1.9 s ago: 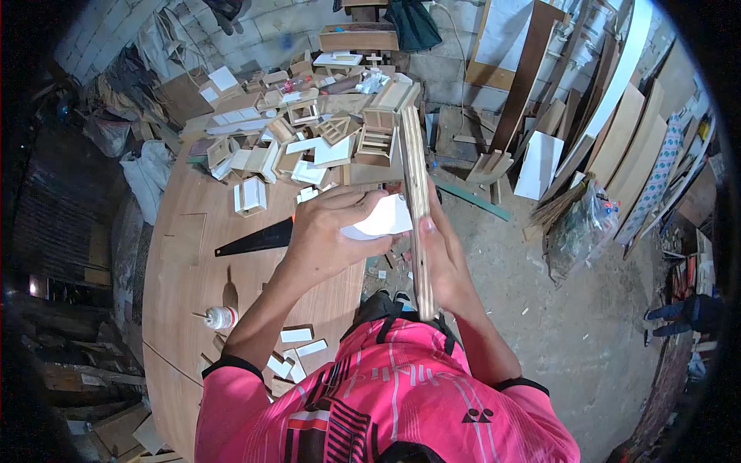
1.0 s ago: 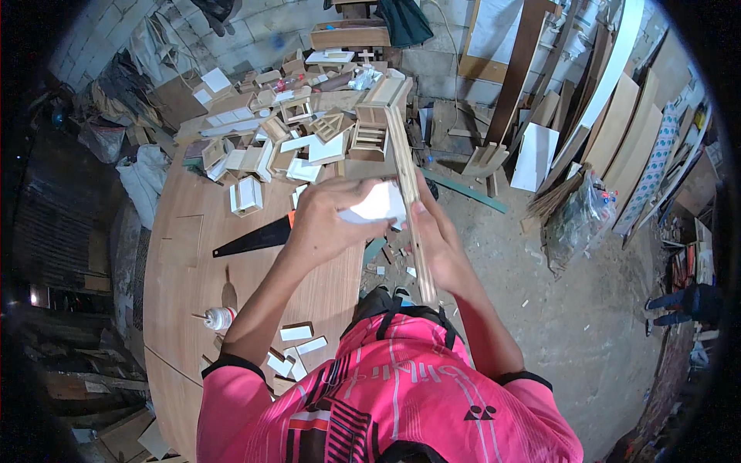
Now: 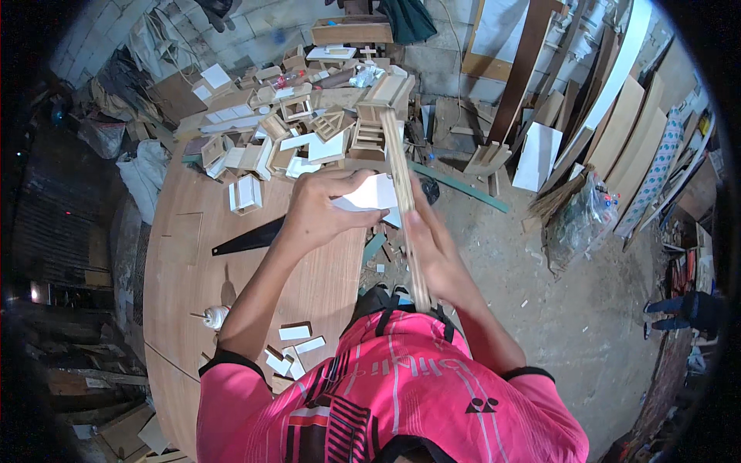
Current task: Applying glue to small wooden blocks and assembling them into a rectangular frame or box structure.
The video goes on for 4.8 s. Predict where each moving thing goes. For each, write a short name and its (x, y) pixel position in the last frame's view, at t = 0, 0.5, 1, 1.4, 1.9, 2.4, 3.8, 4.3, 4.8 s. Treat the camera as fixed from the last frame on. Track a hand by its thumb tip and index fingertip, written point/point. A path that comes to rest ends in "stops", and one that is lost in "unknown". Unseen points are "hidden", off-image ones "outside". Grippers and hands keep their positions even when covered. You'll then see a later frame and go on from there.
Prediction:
plywood sanding block: (405, 211) (405, 197) (399, 217) (445, 204) (416, 253) (360, 337) (359, 357) (357, 355) (381, 351)
white-faced wooden block: (366, 194) (368, 194) (353, 185) (348, 215) (318, 261) (325, 341) (322, 350) (311, 330) (320, 349)
left hand: (376, 217)/(374, 182) (374, 215)/(372, 178) (365, 208)/(363, 169) (358, 249)/(355, 188) (335, 283)/(322, 240) (328, 351)/(318, 322) (337, 366)/(319, 331) (330, 349)/(310, 315) (340, 364)/(319, 331)
right hand: (412, 217)/(415, 182) (411, 200)/(409, 168) (408, 227)/(408, 186) (472, 210)/(437, 199) (429, 259)/(413, 237) (366, 360)/(360, 303) (361, 369)/(366, 310) (361, 373)/(369, 319) (396, 375)/(388, 314)

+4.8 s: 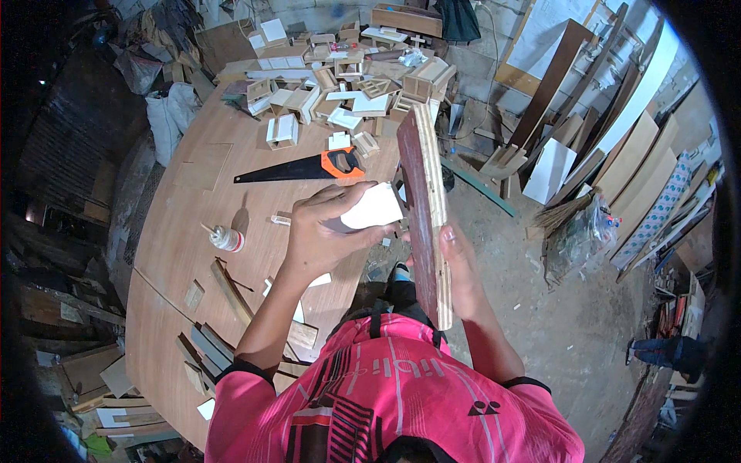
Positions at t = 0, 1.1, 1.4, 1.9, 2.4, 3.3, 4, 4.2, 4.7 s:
plywood sanding block: (426, 215) (372, 225) (324, 231) (250, 229) (262, 216) (298, 208) (318, 233) (312, 240) (299, 245)
white-faced wooden block: (367, 208) (351, 217) (324, 219) (285, 222) (292, 226) (309, 219) (258, 247) (258, 255) (235, 293)
left hand: (382, 231)/(373, 186) (362, 240)/(356, 200) (334, 238)/(326, 201) (297, 240)/(286, 209) (303, 240)/(289, 209) (322, 237)/(309, 203) (275, 259)/(251, 231) (272, 266)/(248, 243) (242, 293)/(245, 292)
right hand: (444, 226)/(433, 191) (397, 222)/(394, 188) (366, 222)/(362, 190) (323, 227)/(321, 200) (326, 203)/(316, 198) (337, 213)/(339, 175) (347, 253)/(351, 224) (342, 259)/(344, 229) (324, 275)/(317, 259)

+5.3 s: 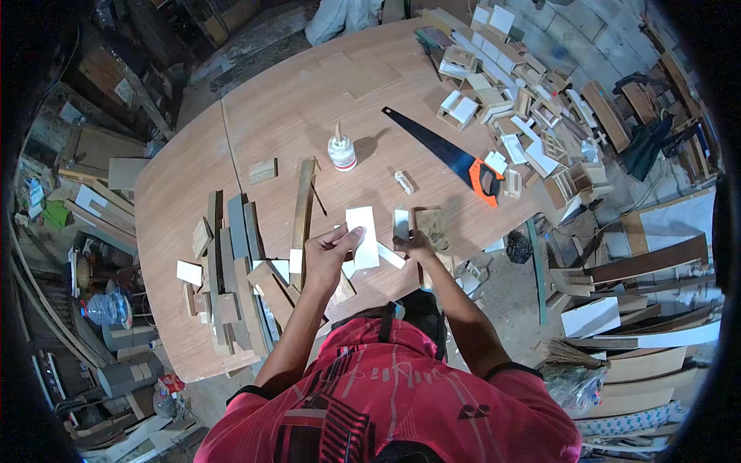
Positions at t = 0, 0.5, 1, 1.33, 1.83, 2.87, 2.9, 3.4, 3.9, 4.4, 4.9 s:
white-faced wooden block: (362, 237) (400, 244) (419, 270) (420, 268) (423, 269) (440, 271) (440, 271) (434, 268) (425, 264) (387, 258) (357, 277)
white-faced wooden block: (401, 226) (451, 260) (473, 310) (469, 307) (467, 295) (464, 306) (464, 306) (445, 302) (440, 296) (421, 269) (405, 236)
left hand: (358, 233)/(359, 228) (394, 239)/(395, 222) (417, 269)/(414, 242) (419, 265)/(416, 242) (421, 263)/(419, 240) (441, 290)/(439, 255) (443, 291)/(443, 256) (440, 287)/(441, 263) (433, 281)/(431, 260) (395, 263)/(392, 256) (358, 283)/(353, 277)
right hand: (394, 242)/(402, 230) (445, 267)/(445, 257) (458, 303)/(451, 287) (457, 300)/(451, 282) (458, 295)/(455, 276) (448, 310)/(446, 295) (446, 311)/(444, 297) (426, 307)/(422, 308) (424, 301)/(421, 307) (412, 277)/(408, 280) (399, 250)/(401, 250)

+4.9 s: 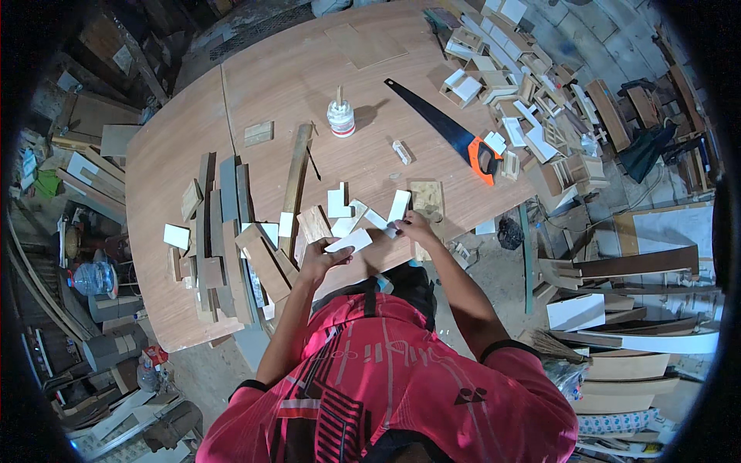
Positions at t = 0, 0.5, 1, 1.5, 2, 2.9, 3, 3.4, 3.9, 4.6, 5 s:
white-faced wooden block: (348, 243) (391, 194) (429, 162) (418, 158) (413, 159) (413, 158) (414, 158) (414, 158) (410, 156) (422, 163) (424, 177)
white-faced wooden block: (399, 207) (392, 203) (383, 200) stops
left hand: (350, 249)/(344, 244) (389, 202)/(383, 196) (406, 201)/(404, 201) (359, 245)/(360, 248) (371, 238)/(373, 240) (370, 235)/(373, 238) (371, 235)/(373, 239) (370, 239)/(374, 243) (368, 239)/(371, 243) (383, 238)/(385, 240) (407, 204)/(407, 205)
right hand: (392, 221)/(394, 222) (408, 197)/(404, 199) (431, 165)/(430, 156) (422, 162)/(416, 155) (417, 163)/(411, 156) (425, 161)/(414, 147) (427, 160)/(416, 147) (426, 157)/(418, 151) (422, 156)/(418, 150) (430, 163)/(429, 163) (438, 182)/(430, 182)

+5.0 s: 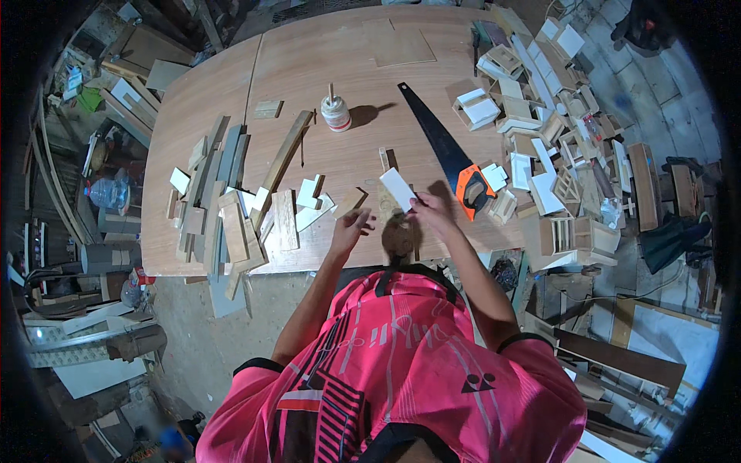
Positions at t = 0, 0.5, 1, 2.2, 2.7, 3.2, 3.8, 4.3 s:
white-faced wooden block: (399, 190) (396, 195) (388, 191) (405, 165) stops
left hand: (368, 212)/(372, 213) (376, 188)/(377, 179) (378, 193)/(376, 190) (351, 215)/(353, 220) (356, 208)/(360, 213) (355, 214)/(358, 219) (353, 215)/(355, 220) (351, 220)/(354, 225)
right hand: (411, 199)/(406, 197) (407, 211)/(405, 207) (399, 206)/(402, 201) (410, 171)/(407, 162) (410, 173)/(407, 165) (412, 174)/(405, 159) (425, 172)/(419, 159) (402, 174)/(399, 164)

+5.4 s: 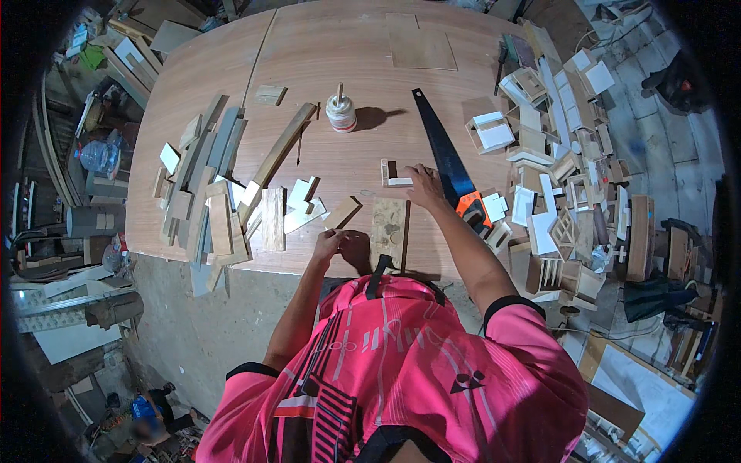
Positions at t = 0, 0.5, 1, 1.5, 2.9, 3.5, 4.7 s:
white-faced wooden block: (403, 182) (405, 179) (409, 181) (429, 234) (368, 275) (325, 274) (364, 290)
white-faced wooden block: (344, 213) (344, 213) (344, 213) (342, 211) (308, 263) (299, 251) (344, 285)
left hand: (344, 231)/(346, 235) (342, 230)/(346, 237) (334, 234)/(335, 238) (337, 225)/(330, 208) (326, 287)/(342, 240) (317, 257)/(340, 226) (343, 286)/(365, 250)
right hand: (409, 191)/(406, 168) (422, 190)/(419, 165) (418, 185)/(420, 173) (436, 237)/(437, 233) (384, 289)/(390, 276) (321, 298)/(342, 284) (342, 303)/(362, 286)

